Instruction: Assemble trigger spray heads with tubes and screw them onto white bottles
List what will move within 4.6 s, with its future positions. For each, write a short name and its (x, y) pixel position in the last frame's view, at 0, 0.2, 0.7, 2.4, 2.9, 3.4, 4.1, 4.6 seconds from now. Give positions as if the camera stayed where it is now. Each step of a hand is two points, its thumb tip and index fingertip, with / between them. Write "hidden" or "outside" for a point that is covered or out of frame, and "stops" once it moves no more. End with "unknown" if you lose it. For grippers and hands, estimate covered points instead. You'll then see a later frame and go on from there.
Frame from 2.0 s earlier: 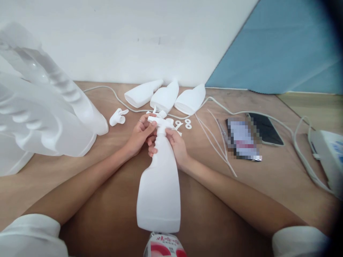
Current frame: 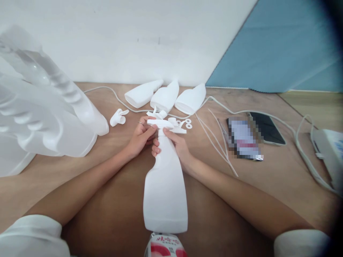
white bottle with spray head: (166, 186) (166, 186) (169, 187) hidden hidden (4, 155) stops
white trigger spray head: (118, 117) (118, 117) (118, 117) (118, 117) (118, 117) (118, 117) (124, 117) (142, 138)
white trigger spray head: (178, 128) (178, 128) (178, 128) (178, 128) (178, 128) (172, 128) (163, 133) (163, 133)
small white ring washer: (180, 124) (180, 124) (180, 124) (180, 124) (180, 124) (180, 124) (180, 124) (187, 135)
left hand: (158, 125)/(156, 121) (158, 125)/(157, 120) (152, 120)/(152, 118) unknown
right hand: (163, 128)/(159, 144) (164, 127)/(159, 143) (170, 125)/(161, 135) (162, 141)/(150, 145) (160, 144)/(152, 147) (178, 134)/(174, 138) (182, 138)/(176, 125) (184, 136)/(182, 136)

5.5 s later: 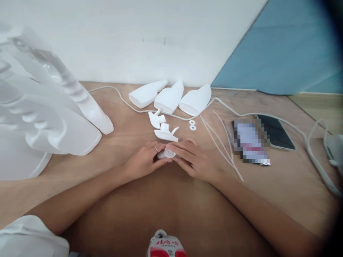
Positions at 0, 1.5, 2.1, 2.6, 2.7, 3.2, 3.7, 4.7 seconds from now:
white trigger spray head: (168, 153) (169, 157) (170, 154) (170, 154) (170, 154) (170, 154) (170, 155) (169, 165)
thin translucent dip tube: (215, 141) (215, 141) (215, 141) (213, 157) (216, 154) (205, 156) (181, 161) (222, 131)
left hand: (170, 160)/(170, 152) (164, 163)/(172, 156) (161, 159)/(169, 152) (162, 159)/(169, 150) (162, 159)/(169, 147) (163, 159)/(170, 147) (163, 159)/(170, 147) (175, 174)/(177, 157)
right hand: (176, 158)/(166, 149) (173, 162)/(169, 158) (190, 136)/(194, 127) (209, 135)/(205, 131) (212, 137)/(206, 131) (197, 139)/(191, 135) (191, 141)/(180, 138) (186, 143)/(180, 147)

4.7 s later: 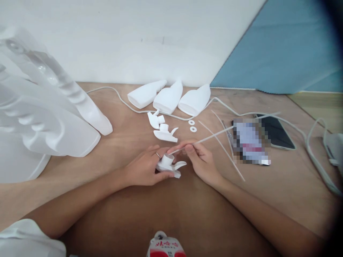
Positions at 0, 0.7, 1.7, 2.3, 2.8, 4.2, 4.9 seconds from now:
white plastic bottle: (145, 94) (145, 94) (145, 94) (145, 94) (145, 94) (133, 97) (146, 99)
white trigger spray head: (169, 166) (169, 168) (172, 171) (173, 173) (170, 144) (207, 129) (208, 128)
thin translucent dip tube: (222, 131) (225, 130) (206, 115) (196, 115) (159, 121) (170, 116) (167, 115)
left hand: (175, 175)/(177, 157) (176, 176)/(177, 167) (177, 183)/(175, 167) (178, 183)/(171, 167) (169, 147)/(170, 137) (111, 93)/(116, 93) (153, 116)/(144, 98)
right hand: (186, 144)/(180, 148) (188, 146)/(182, 149) (174, 150)/(175, 157) (172, 153)/(173, 161) (174, 153)/(174, 144) (215, 120)/(206, 122) (216, 121)/(210, 119)

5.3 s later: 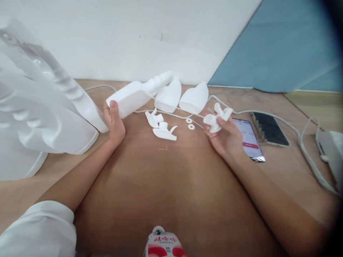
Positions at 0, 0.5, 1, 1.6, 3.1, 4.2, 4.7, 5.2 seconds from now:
white plastic bottle: (135, 96) (138, 131) (139, 131) (150, 138) (162, 184) stops
white trigger spray head: (217, 119) (284, 120) (276, 123) (208, 133) (165, 124) stops
thin translucent dip tube: (182, 117) (224, 122) (219, 129) hidden hidden hidden hidden hidden
left hand: (112, 101)/(119, 99) (100, 118)/(119, 127) (102, 117)/(120, 127) (113, 124)/(130, 134) (161, 129)/(157, 115) (161, 129)/(160, 120) stops
right hand: (217, 119)/(219, 113) (289, 118)/(286, 114) (277, 122)/(273, 119) (200, 138)/(203, 128) (169, 132)/(160, 137) (168, 130)/(161, 142) (170, 129)/(161, 143) (170, 129)/(162, 140)

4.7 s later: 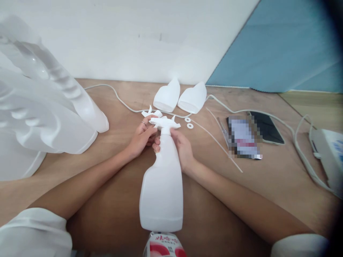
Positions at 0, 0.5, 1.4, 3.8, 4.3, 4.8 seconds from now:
white plastic bottle: (162, 183) (162, 184) (184, 191) (21, 170) stops
white trigger spray head: (166, 126) (166, 126) (166, 126) (166, 126) (168, 124) (180, 149)
small white ring washer: (190, 126) (190, 126) (190, 126) (189, 126) (179, 144) (182, 144)
left hand: (159, 129)/(158, 120) (159, 129)/(158, 119) (158, 128)/(158, 123) (90, 188)/(86, 168) (167, 130)/(163, 113) (173, 153)/(178, 142)
right hand: (169, 128)/(160, 141) (169, 128)/(161, 138) (172, 128)/(166, 137) (185, 138)/(185, 128) (180, 145)/(175, 143) (189, 146)/(181, 143)

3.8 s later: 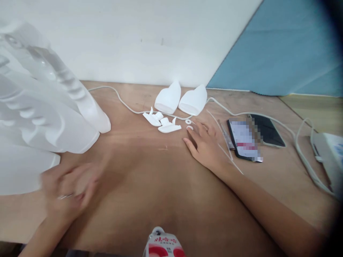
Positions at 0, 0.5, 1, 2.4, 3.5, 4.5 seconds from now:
white trigger spray head: (169, 126) (169, 126) (181, 151) (178, 146) (180, 152) (181, 155)
thin translucent dip tube: (223, 150) (223, 150) (223, 150) (223, 150) (220, 104) (213, 104)
small white ring washer: (190, 128) (179, 145) (183, 144) hidden hidden hidden
left hand: (92, 187)/(88, 167) (168, 131)/(164, 114) (174, 154)/(179, 144) (171, 151)/(174, 144) (174, 154)/(180, 142) (174, 154)/(179, 145)
right hand: (186, 139)/(186, 130) (181, 146)/(176, 144) (190, 147)/(182, 144) (194, 136)/(194, 122) (200, 128)/(194, 131) (192, 134)/(191, 134)

